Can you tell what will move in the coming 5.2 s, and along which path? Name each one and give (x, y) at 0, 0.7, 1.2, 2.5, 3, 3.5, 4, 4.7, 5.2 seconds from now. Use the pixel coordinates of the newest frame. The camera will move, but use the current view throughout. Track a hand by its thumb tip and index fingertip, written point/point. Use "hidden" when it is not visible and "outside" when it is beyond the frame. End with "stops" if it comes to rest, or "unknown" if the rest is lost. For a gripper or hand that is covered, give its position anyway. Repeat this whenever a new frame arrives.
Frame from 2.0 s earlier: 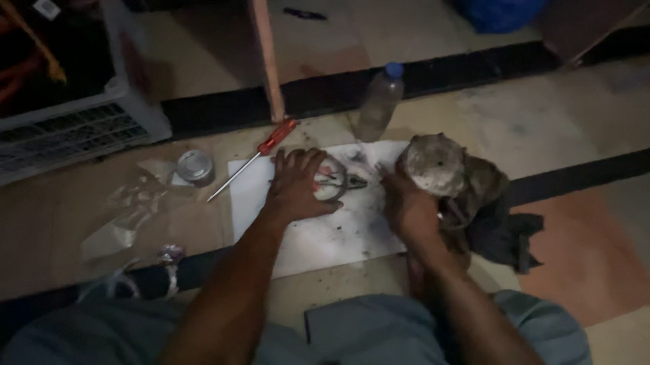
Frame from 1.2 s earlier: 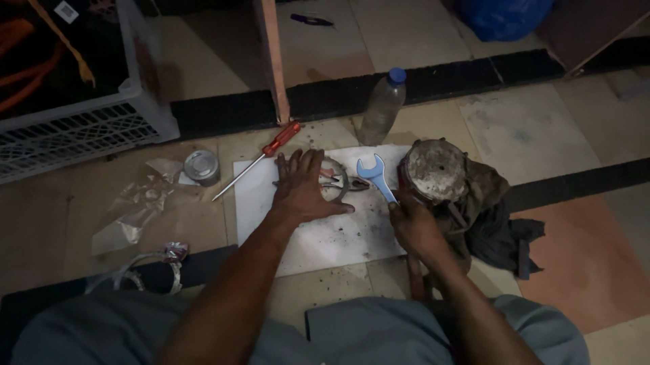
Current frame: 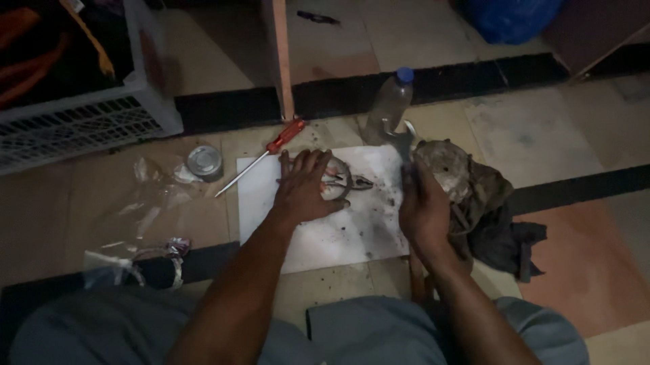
steel open-ended wrench: (408, 167) (402, 173) (386, 196) (390, 180) (407, 204) (393, 204) (390, 202) (414, 194) (395, 216)
left hand: (343, 209)/(326, 154) (344, 209)/(327, 154) (343, 209)/(328, 152) (345, 210)/(328, 152) (350, 209)/(325, 149) (345, 204)/(325, 150) (346, 203)/(324, 151) (346, 213)/(331, 154) (332, 201)/(342, 145)
right hand: (408, 184)/(410, 167) (403, 186)/(406, 167) (391, 200)/(381, 177) (392, 194)/(389, 178) (401, 208)/(407, 183) (395, 217)/(398, 204) (395, 206)/(397, 200) (410, 200)/(409, 199) (397, 225)/(394, 223)

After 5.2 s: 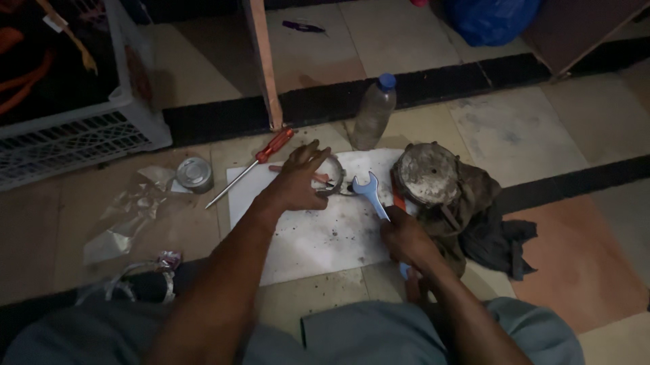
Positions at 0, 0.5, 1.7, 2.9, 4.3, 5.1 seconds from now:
steel open-ended wrench: (385, 217) (383, 201) (393, 183) (383, 182) (374, 202) (383, 204)
grey metal ring: (320, 174) (331, 168) stops
left hand: (321, 205)/(329, 148) (328, 199)/(335, 141) (330, 196)/(321, 139) stops
right hand: (387, 226)/(384, 224) (383, 204)/(382, 187) (390, 186)/(383, 173) (382, 197)/(377, 172) (380, 214)/(372, 187) (377, 217)/(371, 187)

